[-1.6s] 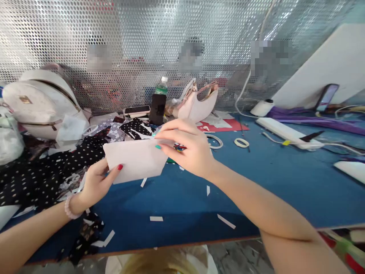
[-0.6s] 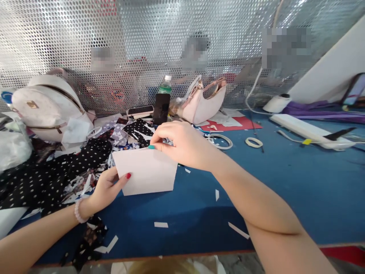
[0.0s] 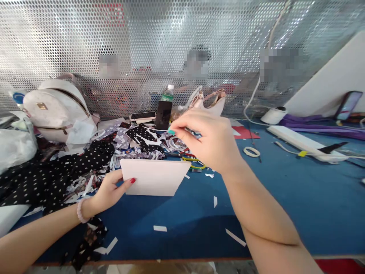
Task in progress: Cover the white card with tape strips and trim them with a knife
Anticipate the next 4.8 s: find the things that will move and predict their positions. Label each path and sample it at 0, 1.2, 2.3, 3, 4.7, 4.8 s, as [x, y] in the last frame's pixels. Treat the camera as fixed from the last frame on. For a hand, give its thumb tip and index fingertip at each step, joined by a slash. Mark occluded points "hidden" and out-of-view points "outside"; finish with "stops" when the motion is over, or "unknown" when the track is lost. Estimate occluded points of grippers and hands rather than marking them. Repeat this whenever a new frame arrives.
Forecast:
white card: [153, 177] [143, 168] stops
left hand: [135, 178]/[136, 178] [130, 165]/[130, 164] stops
right hand: [172, 125]/[167, 137] [184, 132]/[186, 127] [198, 137]/[201, 133] [204, 135]/[207, 131] [202, 138]/[204, 134] [203, 138]/[205, 134]

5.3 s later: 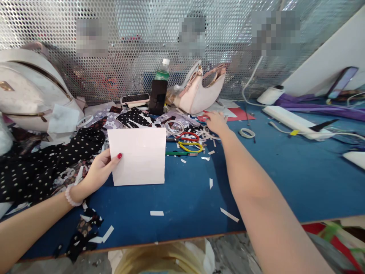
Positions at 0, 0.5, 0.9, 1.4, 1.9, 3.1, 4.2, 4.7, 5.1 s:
white card: [138, 156] [138, 163] [139, 149] [129, 140] [135, 141] [125, 128] [130, 134] [152, 174] [155, 176]
green craft knife: [181, 154] [181, 154] [181, 154] [181, 154] [181, 154] [181, 154] [181, 154] [181, 148] [180, 144]
left hand: [123, 154]/[124, 153] [125, 153]/[121, 146] [107, 143]/[119, 141] [121, 157]/[121, 159] [103, 143]/[119, 142] [116, 146]/[121, 150] [116, 145]/[120, 146] [132, 173]/[134, 148] [131, 164]/[136, 157]
right hand: [198, 121]/[201, 116] [165, 112]/[162, 118] [143, 125]/[157, 131] [142, 132]/[145, 122] [147, 136]/[145, 124] [145, 110]/[157, 125] [155, 132]/[160, 136] [176, 158]/[178, 161] [176, 143]/[176, 140]

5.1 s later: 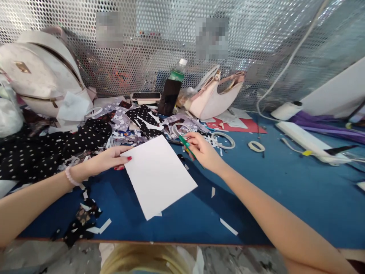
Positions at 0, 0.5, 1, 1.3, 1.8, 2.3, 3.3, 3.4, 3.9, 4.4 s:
white card: [158, 176] [162, 191] stops
green craft knife: [187, 147] [193, 156] [200, 167] [175, 188] [175, 190] [175, 191] [175, 191] [175, 191] [177, 191] [193, 177]
left hand: [136, 160]/[140, 154] [134, 171]/[142, 162] [136, 195]/[151, 179] [135, 200]/[153, 187] [134, 192]/[146, 185] [135, 191]/[146, 186] [134, 192]/[147, 185] [135, 191]/[147, 185] [136, 187]/[145, 184] [138, 187]/[149, 181]
right hand: [183, 145]/[183, 142] [180, 154]/[178, 146] [180, 160]/[167, 161] [160, 192]/[150, 177] [159, 194]/[151, 177] [158, 194]/[150, 177] [158, 194]/[150, 178] [158, 193]/[150, 178] [160, 190]/[151, 175] [166, 171]/[163, 172]

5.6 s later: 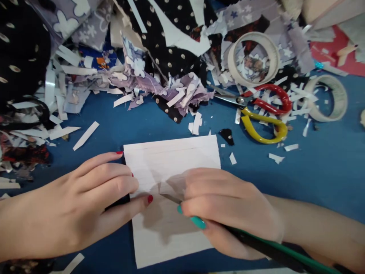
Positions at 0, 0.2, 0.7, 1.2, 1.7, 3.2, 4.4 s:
green craft knife: [257, 242] [251, 238] [246, 242] [245, 242] [250, 243] [249, 250] [169, 207]
right hand: [194, 206]/[191, 232] [193, 206]/[190, 228] [194, 212]/[188, 228] [194, 212]/[188, 227] [194, 213]/[187, 228] [185, 217]/[189, 227] [173, 241]/[173, 230]

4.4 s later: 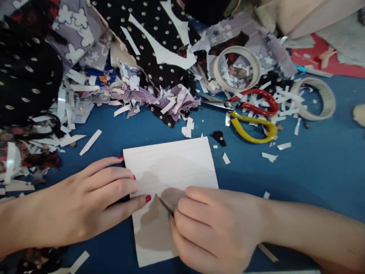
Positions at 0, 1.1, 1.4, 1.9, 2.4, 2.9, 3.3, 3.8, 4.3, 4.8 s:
green craft knife: [168, 207] [165, 207] [165, 207] [166, 208] [166, 208] [168, 208] [168, 205] [168, 201] [185, 202] [210, 204]
left hand: [116, 197]/[146, 202] [122, 201]/[146, 201] [122, 201]/[146, 201] [121, 202]/[147, 202] [119, 203]/[146, 202] [122, 196]/[146, 202] [136, 206]/[152, 199] [132, 204]/[149, 201] [127, 191]/[146, 191] [118, 185]/[136, 187]
right hand: [171, 238]/[172, 230] [165, 236]/[173, 229] [165, 235]/[172, 228] [167, 237]/[175, 231] [170, 234]/[173, 229] [173, 234]/[174, 229] [183, 227]/[175, 228] [185, 230]/[177, 222] unknown

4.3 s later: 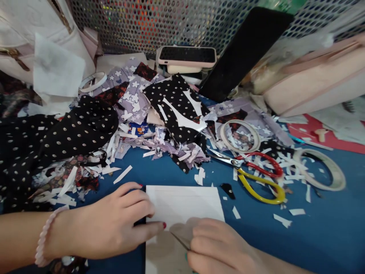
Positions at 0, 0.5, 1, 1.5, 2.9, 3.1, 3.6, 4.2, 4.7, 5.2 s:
green craft knife: [200, 249] [223, 255] [223, 263] [221, 257] [252, 254] [254, 252] [232, 232] [195, 211] [229, 225] [223, 224]
left hand: [148, 224]/[163, 228] [141, 216]/[155, 222] [139, 217]/[156, 221] [138, 216]/[157, 221] [145, 213]/[154, 218] [148, 217]/[153, 218] [150, 212]/[154, 215] [139, 214]/[157, 217] stops

